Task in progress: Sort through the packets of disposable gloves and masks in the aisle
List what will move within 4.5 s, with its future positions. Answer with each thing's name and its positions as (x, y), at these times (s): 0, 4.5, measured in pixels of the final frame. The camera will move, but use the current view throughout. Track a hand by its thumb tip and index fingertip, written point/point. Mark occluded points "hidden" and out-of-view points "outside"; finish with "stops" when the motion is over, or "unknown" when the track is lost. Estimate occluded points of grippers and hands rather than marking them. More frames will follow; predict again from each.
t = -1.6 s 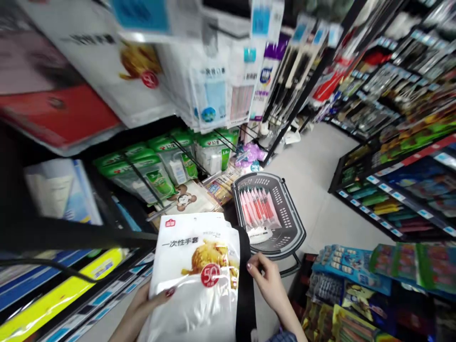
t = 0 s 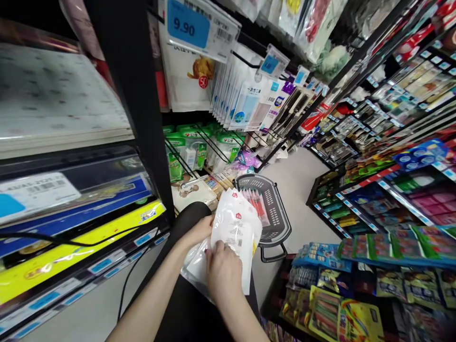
stack of white disposable glove packets: (228, 242) (231, 229)
left hand: (221, 227)/(226, 221) (221, 224)/(213, 224)
right hand: (217, 251)/(217, 248) (259, 208)/(257, 212)

